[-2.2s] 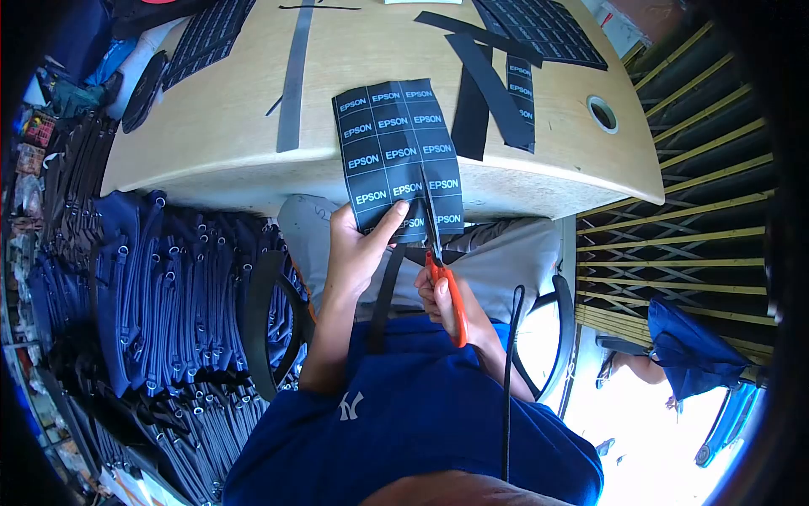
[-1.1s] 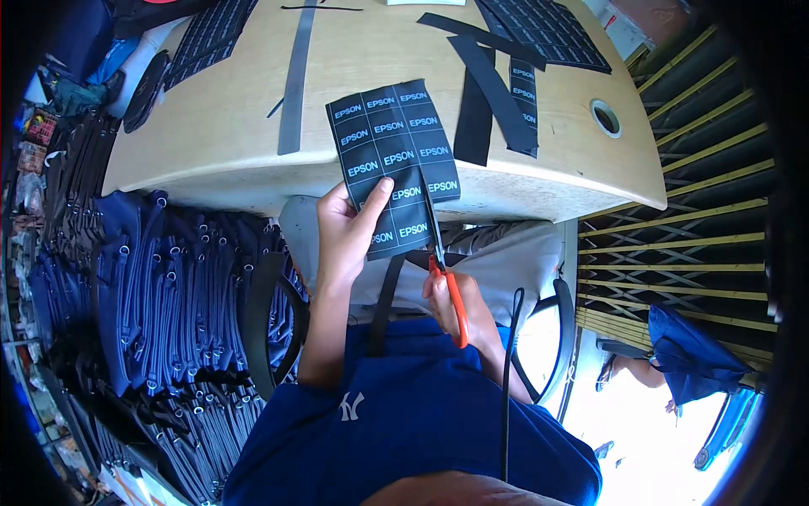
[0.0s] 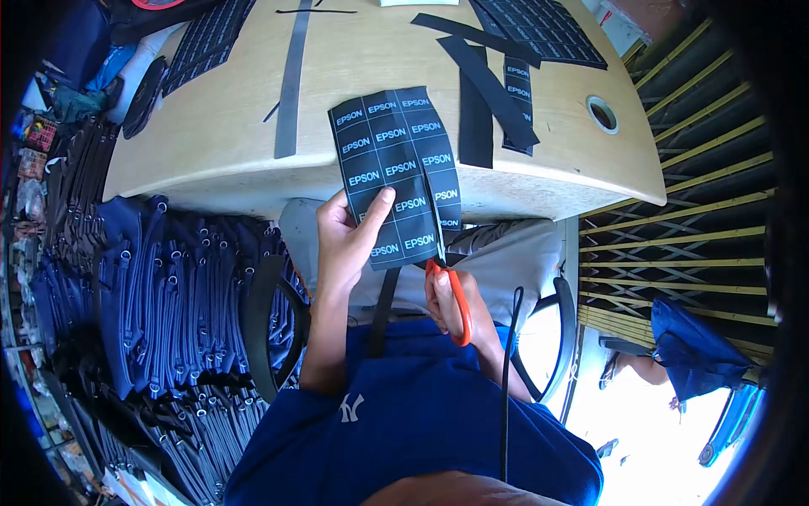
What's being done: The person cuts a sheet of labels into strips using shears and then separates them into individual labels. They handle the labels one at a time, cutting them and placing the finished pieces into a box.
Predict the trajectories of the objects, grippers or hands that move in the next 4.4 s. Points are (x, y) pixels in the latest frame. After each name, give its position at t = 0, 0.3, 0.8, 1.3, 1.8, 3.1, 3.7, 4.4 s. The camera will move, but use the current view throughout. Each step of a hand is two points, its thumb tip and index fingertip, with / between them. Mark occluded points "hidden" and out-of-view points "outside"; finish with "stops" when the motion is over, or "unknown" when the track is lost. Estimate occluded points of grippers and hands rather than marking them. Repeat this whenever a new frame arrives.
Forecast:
black EPSON label sheet: (397, 175) (395, 177) (406, 188) (400, 184) (408, 202) (414, 220) (410, 221) (406, 247)
left hand: (390, 191)/(390, 189) (391, 188)/(391, 185) (408, 203)/(406, 197) (388, 185)/(389, 183) (403, 197)/(401, 192) (417, 204)/(417, 204) (402, 182)/(403, 184) (415, 206)/(412, 201)
right hand: (437, 272)/(437, 303) (435, 280)/(434, 298) (445, 273)/(428, 292) (434, 267)/(442, 298) (444, 273)/(435, 287) (453, 266)/(439, 278) (442, 267)/(444, 298) (443, 269)/(440, 289)

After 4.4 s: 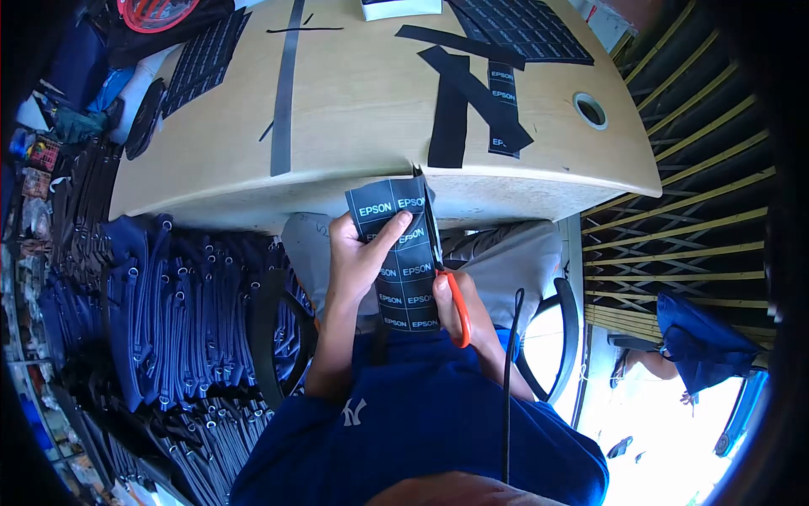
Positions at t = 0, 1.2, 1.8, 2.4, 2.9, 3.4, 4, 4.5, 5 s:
orange-handled shears: (437, 256) (430, 265) (430, 262) (423, 224) (423, 159) (452, 51) (495, 87) (486, 172) (480, 208)
black EPSON label sheet: (398, 256) (384, 265) (383, 268) (382, 221) (378, 138) (340, 69) (372, 99) (391, 99) (380, 118)
left hand: (405, 216)/(402, 211) (381, 215)/(379, 207) (379, 208)/(374, 202) (373, 163)/(368, 156) (376, 81)/(370, 81) (328, 15)/(327, 18) (377, 76)/(360, 56) (375, 106)/(352, 65) (407, 162)/(392, 108)
right hand: (435, 275)/(436, 295) (428, 309)/(427, 291) (425, 302)/(427, 293) (417, 250)/(423, 265) (409, 177)/(419, 204) (476, 50)/(429, 91) (514, 104)/(460, 140) (485, 213)/(464, 232) (469, 253)/(463, 254)

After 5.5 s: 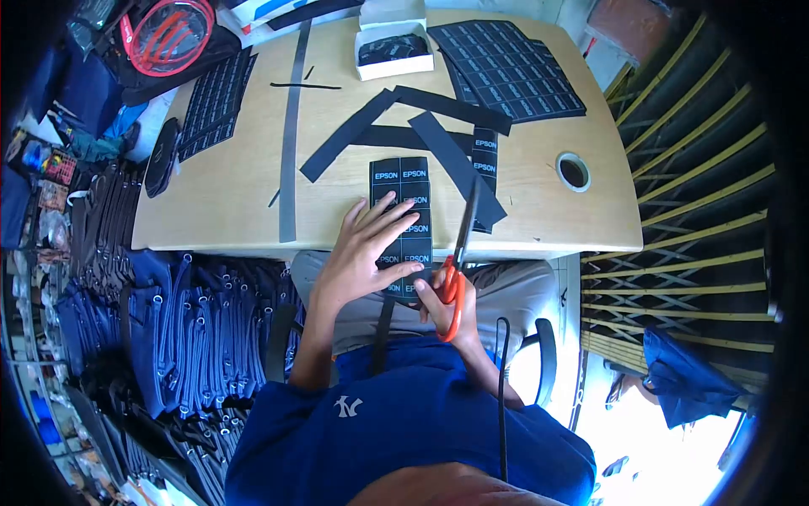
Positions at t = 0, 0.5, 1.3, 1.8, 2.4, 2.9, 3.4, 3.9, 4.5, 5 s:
orange-handled shears: (459, 257) (464, 251) (447, 343) (436, 324) (433, 319) (433, 321) (433, 325) (432, 320) (436, 322) (440, 323)
black EPSON label sheet: (401, 228) (399, 225) (403, 214) (404, 222) (401, 219) (406, 217) (403, 219) (417, 234) (417, 234) (426, 247)
left hand: (416, 269)/(415, 218) (385, 287)/(379, 267) (407, 271)/(407, 267) (411, 281)/(408, 276) (411, 280)/(406, 274) (411, 277)/(408, 273) (405, 257)/(407, 255) (415, 270)/(416, 272) (412, 256)/(418, 261) (421, 271)/(422, 278)
right hand: (417, 285)/(432, 285) (417, 270)/(433, 277) (438, 368)/(446, 358) (428, 358)/(430, 346) (431, 351)/(429, 345) (423, 340)/(429, 354) (420, 346)/(429, 356) (426, 342)/(427, 354) stops

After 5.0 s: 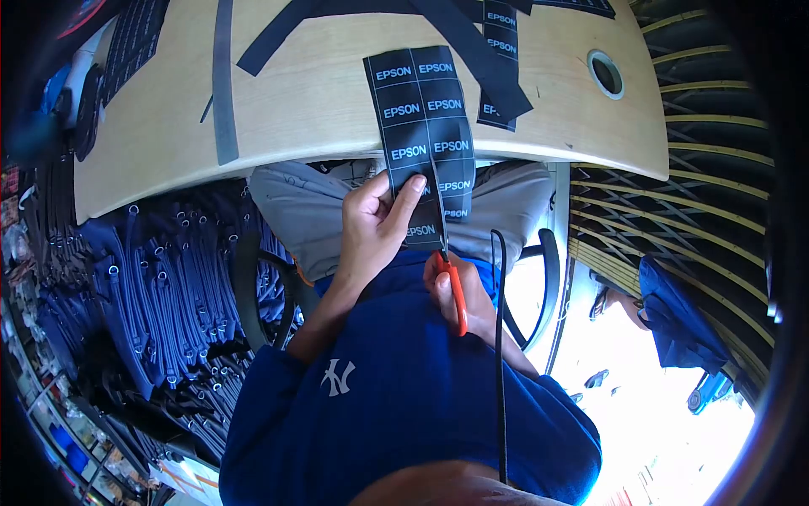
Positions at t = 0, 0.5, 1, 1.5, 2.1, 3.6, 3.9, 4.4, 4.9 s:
orange-handled shears: (444, 247) (443, 244) (445, 248) (448, 247) (448, 246) (450, 241) (453, 243) (457, 235) (459, 234)
black EPSON label sheet: (423, 145) (422, 145) (425, 151) (424, 156) (431, 168) (430, 185) (433, 201) (437, 206) (436, 223)
left hand: (419, 180)/(419, 188) (421, 170)/(425, 182) (421, 170)/(422, 174) (426, 175)/(427, 183) (426, 166)/(429, 167) (435, 161)/(440, 163) (438, 164)/(440, 165) (444, 161)/(447, 161) (446, 160)/(446, 161)
right hand: (432, 274)/(434, 280) (430, 270)/(440, 290) (434, 281)/(436, 287) (435, 271)/(441, 290) (450, 284)/(435, 279) (444, 271)/(441, 283) (446, 278)/(440, 271) (449, 267)/(446, 272) (453, 278)/(443, 257)

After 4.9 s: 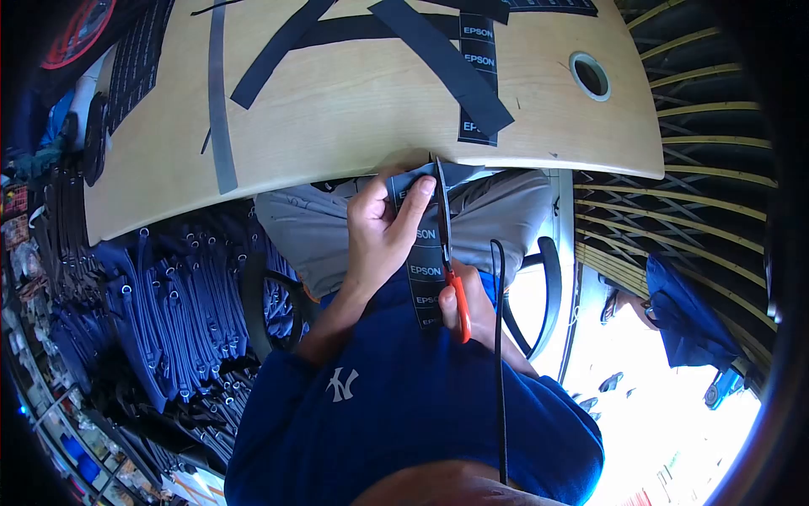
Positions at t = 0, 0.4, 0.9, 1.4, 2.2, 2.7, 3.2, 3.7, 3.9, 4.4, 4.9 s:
orange-handled shears: (446, 250) (448, 209) outside (576, 45) (600, 100) (552, 112) (529, 144) (484, 216) (427, 220) (424, 210) (444, 232)
black EPSON label sheet: (425, 240) (419, 193) (335, 45) (322, 102) (263, 78) stops
black label strip: hidden hidden (428, 74) (421, 78) (291, 49) stops
black label strip: (445, 61) (445, 61) (445, 61) (445, 61) (441, 45) (387, 59) (370, 78) (304, 174) (329, 213) (323, 278) (381, 277)
black label strip: (479, 63) (479, 63) (479, 63) (479, 63) (475, 54) (402, 83) (426, 89) (416, 97) stops
left hand: (426, 181)/(427, 182) (422, 106)/(420, 120) outside (457, 100)/(374, 24) (485, 127)/(486, 86) (347, 105)/(343, 87) (376, 137)/(376, 108) (283, 205)/(294, 183) (303, 237)/(312, 221) (315, 273)/(330, 256) (346, 278)/(370, 249)
right hand: (439, 294)/(434, 273) (437, 253)/(444, 255) outside/(416, 67) (596, 64)/(521, 93) (576, 119)/(584, 146) (528, 143)/(549, 162) (499, 190)/(525, 193) (462, 250)/(448, 253) (418, 246)/(400, 244) (368, 246)/(397, 238) (415, 261)/(416, 269)

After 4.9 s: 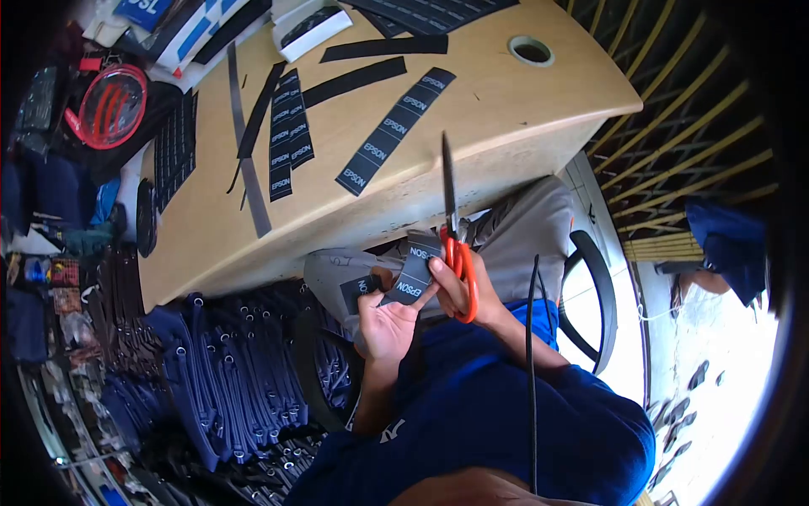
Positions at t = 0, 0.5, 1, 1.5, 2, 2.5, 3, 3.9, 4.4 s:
orange-handled shears: (453, 228) (487, 218) (503, 228) (499, 228) (473, 276) (463, 304) (463, 298) (470, 297) (496, 247)
black label strip: (402, 281) (403, 285) (429, 268) (420, 267) (381, 258) (397, 261) (403, 264) (397, 266) (440, 287)
left hand: (372, 291)/(389, 260) (369, 311)/(367, 282) (428, 279)/(429, 275) (420, 275)/(420, 271) (384, 255)/(386, 267) (405, 258)/(403, 263) (413, 262)/(407, 268) (407, 262)/(401, 266) (449, 288)/(447, 289)
right hand: (431, 259)/(438, 272) (439, 256)/(462, 253) (448, 260)/(472, 260) (447, 260)/(468, 258) (468, 333)/(466, 300) (478, 351)/(463, 328) (472, 331)/(467, 330) (470, 324)/(485, 335) (464, 287)/(471, 281)

